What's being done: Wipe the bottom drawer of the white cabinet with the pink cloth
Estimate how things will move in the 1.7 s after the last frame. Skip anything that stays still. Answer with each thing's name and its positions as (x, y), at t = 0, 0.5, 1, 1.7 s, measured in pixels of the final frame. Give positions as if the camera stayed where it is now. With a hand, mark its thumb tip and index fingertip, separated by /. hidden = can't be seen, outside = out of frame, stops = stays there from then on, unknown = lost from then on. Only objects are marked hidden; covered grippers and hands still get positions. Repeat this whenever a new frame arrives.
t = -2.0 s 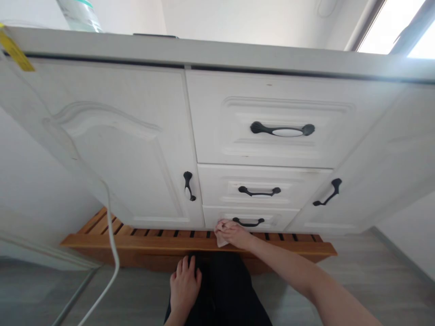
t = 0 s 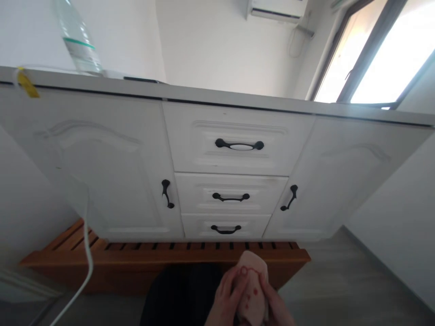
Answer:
pink cloth: (251, 288) (239, 275) (242, 284) (251, 284)
left hand: (243, 317)/(246, 279) (228, 274)/(230, 255) (231, 281)/(227, 254) outside/(250, 290)
right hand: (263, 272)/(246, 276) (248, 271)/(241, 264) (246, 284)/(243, 274) (258, 274)/(249, 271)

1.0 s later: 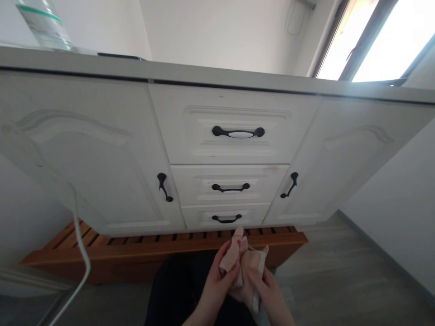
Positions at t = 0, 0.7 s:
pink cloth: (245, 270) (255, 269)
left hand: (235, 267)/(229, 243) (244, 309)/(253, 275)
right hand: (250, 269)/(246, 260) (262, 261)/(252, 258)

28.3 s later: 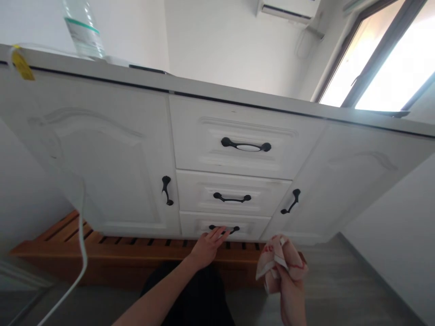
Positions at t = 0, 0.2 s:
left hand: (213, 246)/(230, 231) (206, 250)/(220, 234)

